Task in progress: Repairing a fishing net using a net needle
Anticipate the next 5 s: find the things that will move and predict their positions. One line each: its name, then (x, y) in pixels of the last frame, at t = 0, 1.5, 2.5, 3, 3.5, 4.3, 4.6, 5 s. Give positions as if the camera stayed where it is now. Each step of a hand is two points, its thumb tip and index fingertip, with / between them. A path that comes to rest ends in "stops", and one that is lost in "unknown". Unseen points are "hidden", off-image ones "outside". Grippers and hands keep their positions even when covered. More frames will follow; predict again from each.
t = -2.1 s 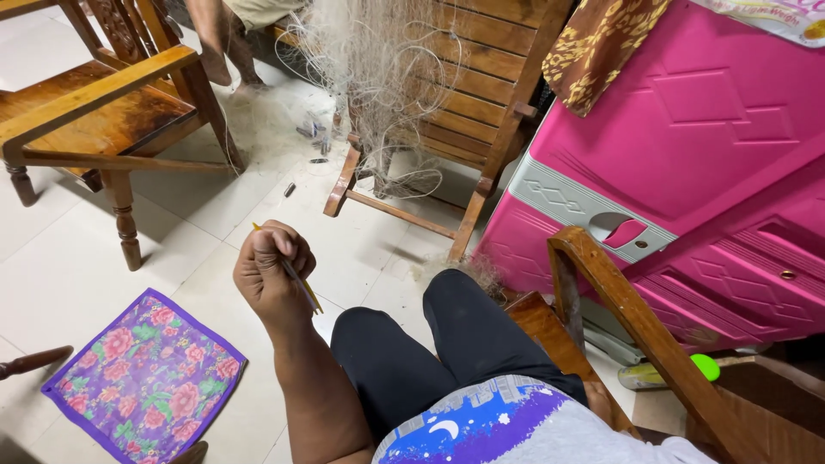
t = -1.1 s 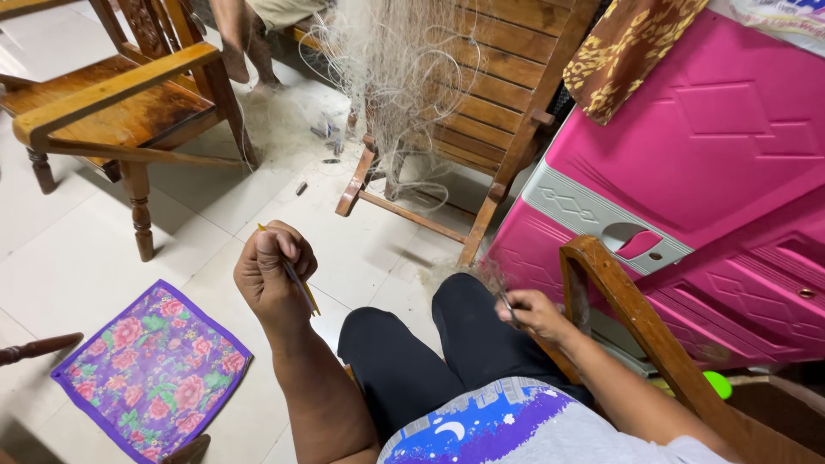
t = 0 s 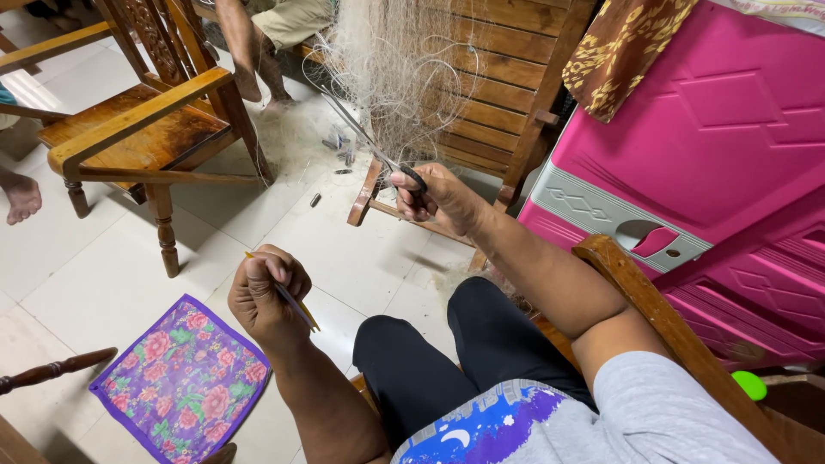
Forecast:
yellow net needle: (284, 293) (285, 297) (483, 252) (541, 305) (531, 297) (592, 258) (601, 272) (607, 285)
black-handled scissors: (375, 150) (439, 260) hidden hidden hidden hidden hidden (577, 355)
translucent nylon fishing net: (397, 77) (397, 77) (397, 77) (397, 77) (501, 78) (548, 202) (521, 217) (515, 220)
left hand: (248, 258)/(282, 280) (248, 265)/(282, 284) (481, 256)/(492, 263) (503, 249)/(500, 244) (509, 195)/(500, 182) (396, 271)/(406, 252) (423, 287)/(433, 272) (429, 291)/(440, 278)
right hand: (392, 174)/(405, 201) (454, 280)/(456, 277) (530, 325)/(533, 320) (530, 314)/(522, 307) (519, 307)/(510, 305) (557, 256)/(558, 255) (569, 266)/(571, 269) (576, 279)/(579, 282)

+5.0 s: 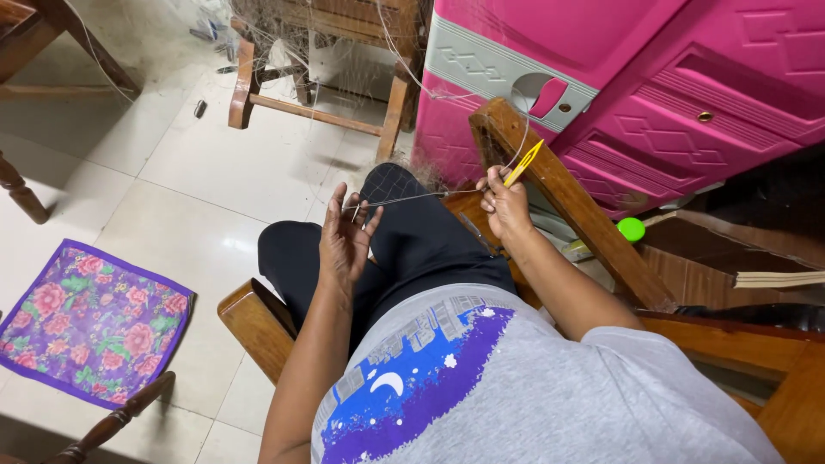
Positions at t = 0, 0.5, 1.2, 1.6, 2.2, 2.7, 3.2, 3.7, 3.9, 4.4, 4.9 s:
yellow net needle: (520, 168) (543, 154) (575, 134) (573, 134) (539, 160) (535, 162) (524, 168) (517, 169) (512, 173) (514, 171) (525, 161)
translucent nylon fishing net: (348, 84) (353, 73) (352, 73) (348, 71) (341, 60) (346, 55) (336, 34) (338, 24) (342, 20) (324, 12) (305, 0)
left hand: (331, 200)/(342, 184) (285, 201)/(292, 187) (260, 205)/(267, 193) (262, 202)/(270, 191) (270, 204)/(278, 195) (266, 207)/(274, 197) (252, 214)/(257, 202) (240, 220)/(246, 209) stops
right hand: (489, 165)/(493, 168) (512, 154)/(516, 157) (546, 130)/(546, 132) (545, 131)/(544, 137) (517, 161)/(518, 163) (512, 165)/(513, 166) (504, 173)/(503, 171) (496, 174)/(496, 172) (491, 175)/(491, 174) (494, 174)/(495, 171) (506, 165)/(503, 163)

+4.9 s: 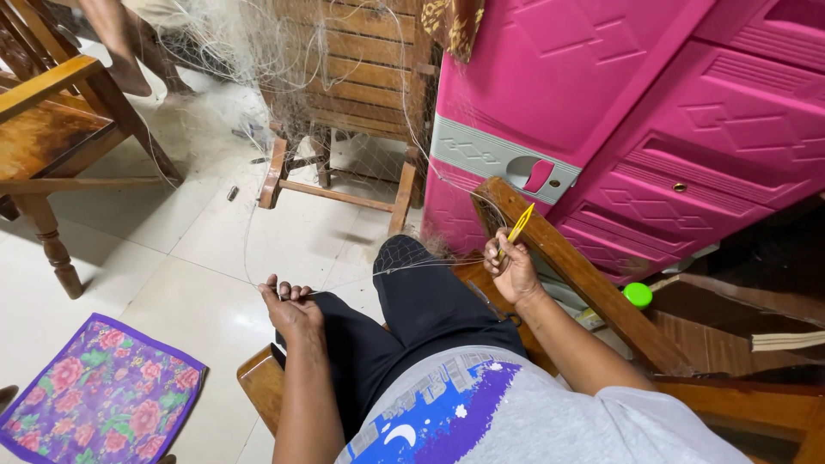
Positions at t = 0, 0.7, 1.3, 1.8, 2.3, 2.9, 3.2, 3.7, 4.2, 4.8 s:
yellow net needle: (517, 228) (526, 227) (530, 226) (523, 232) (422, 271) (459, 280) (465, 274) (489, 246) (497, 245) (485, 257)
translucent nylon fishing net: (329, 110) (323, 136) (332, 162) (335, 155) (331, 161) (355, 158) (355, 159) (338, 168) (339, 169) (346, 161)
left hand: (257, 284)/(271, 277) (275, 278)/(287, 274) (302, 284)/(306, 278) (338, 290)/(340, 286) (380, 282)/(382, 274) (348, 228)/(370, 231) (318, 230)/(353, 220) (273, 279)/(286, 264) (290, 285)/(283, 290) (283, 254)/(290, 254)
right hand: (500, 232)/(498, 231) (509, 228)/(506, 227) (512, 226)/(510, 225) (507, 229)/(504, 227) (418, 272)/(402, 276) (433, 285)/(438, 287) (439, 278)/(444, 282) (466, 249)/(471, 254) (473, 246)/(477, 250) (461, 261)/(465, 264)

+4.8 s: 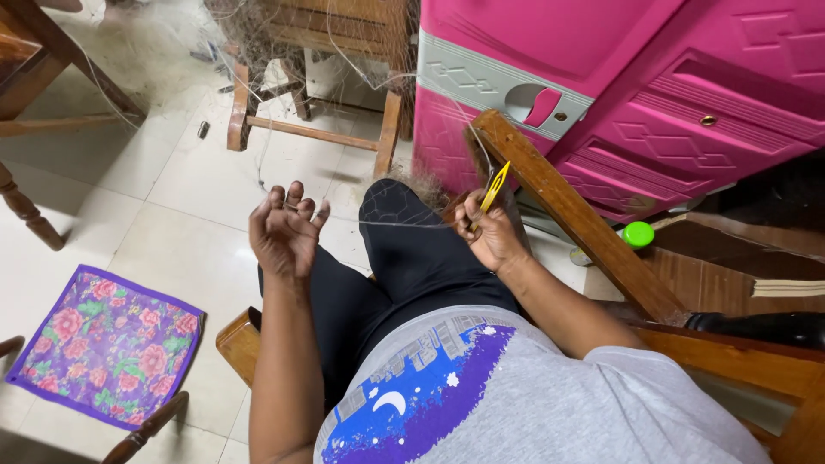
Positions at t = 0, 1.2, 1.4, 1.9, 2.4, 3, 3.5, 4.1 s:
yellow net needle: (492, 193) (470, 221) (476, 209) (463, 189) (444, 172) (419, 177) (506, 133) (423, 194)
translucent nylon fishing net: (329, 84) (342, 77) (341, 82) (337, 87) (330, 83) (318, 88) (311, 86) (317, 96)
left hand: (267, 200)/(275, 199) (404, 174)/(390, 147) (396, 197)/(381, 170) (387, 199)/(381, 193) (396, 190)/(402, 171) (393, 199)/(392, 192) (384, 202)/(385, 195) (393, 213)/(391, 207)
right hand: (466, 199)/(470, 202) (447, 229)/(452, 230) (451, 219)/(457, 221) (444, 199)/(448, 192) (421, 210)/(417, 187) (422, 195)/(415, 177) (496, 137)/(480, 138) (400, 216)/(395, 192)

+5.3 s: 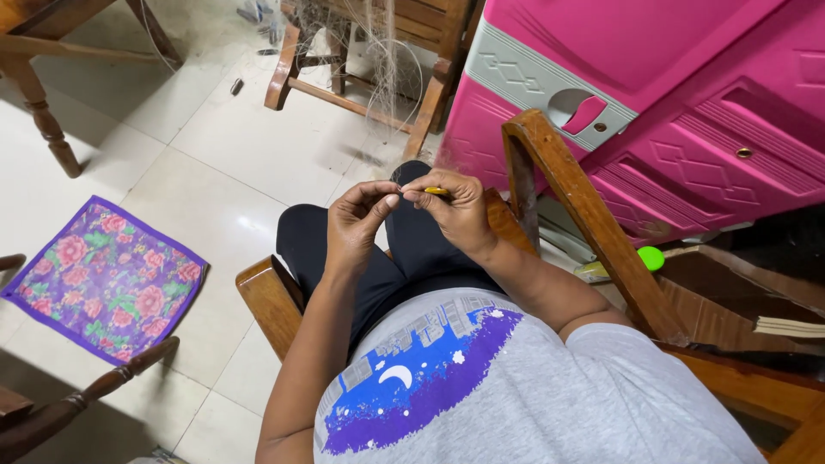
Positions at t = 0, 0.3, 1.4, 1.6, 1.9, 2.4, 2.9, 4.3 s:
yellow net needle: (434, 191) (427, 204) (424, 235) (430, 231) (432, 225) (421, 255) (414, 247) (380, 257)
translucent nylon fishing net: (376, 77) (374, 78) (370, 80) (370, 83) (373, 81) (357, 80) (366, 72) (349, 82)
left hand: (400, 196)/(396, 182) (397, 200)/(395, 184) (388, 197)/(388, 191) (388, 200)/(389, 194) (388, 198)/(387, 190) (382, 222)/(384, 220) (372, 222)/(374, 220) (331, 213)/(362, 209)
right hand: (402, 190)/(404, 189) (402, 193)/(399, 195) (418, 208)/(402, 207) (418, 206)/(407, 209) (404, 203)/(399, 205) (405, 226)/(390, 233) (391, 230)/(392, 235) (372, 213)/(369, 224)

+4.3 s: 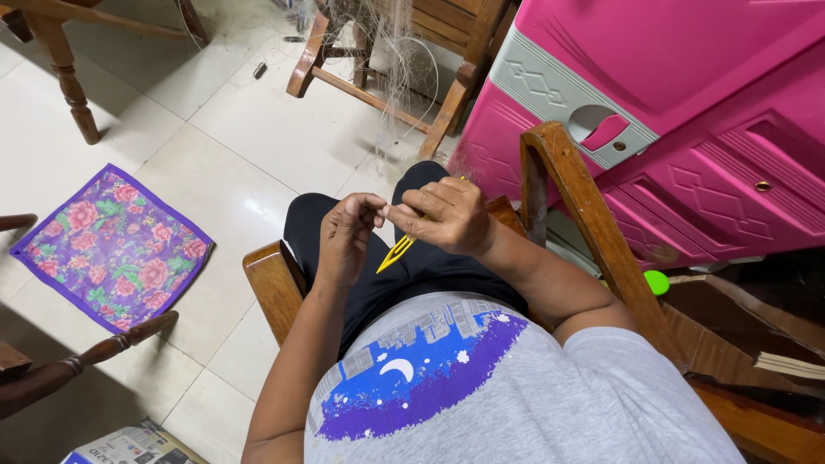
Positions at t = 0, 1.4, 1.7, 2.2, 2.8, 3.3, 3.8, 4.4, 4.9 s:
yellow net needle: (400, 249) (407, 231) (409, 224) (464, 140) (367, 109) (285, 84) (305, 82) (334, 111) (390, 252)
translucent nylon fishing net: (387, 71) (386, 66) (386, 63) (371, 53) (366, 48) (372, 45) (369, 45) (383, 52) (388, 65)
left hand: (352, 200)/(382, 200) (379, 200)/(378, 199) (372, 195)/(371, 196) (321, 176)/(322, 181) (322, 175)/(327, 175) (341, 185)/(343, 167) (350, 184)/(356, 184) (348, 194)/(354, 200) (360, 189)/(364, 194)
right hand: (397, 204)/(392, 214) (398, 196)/(389, 193) (393, 197)/(388, 193) (462, 134)/(438, 145) (379, 144)/(341, 114) (309, 166)/(320, 166) (337, 165)/(354, 177) (377, 206)/(359, 213) (408, 314)/(389, 324)

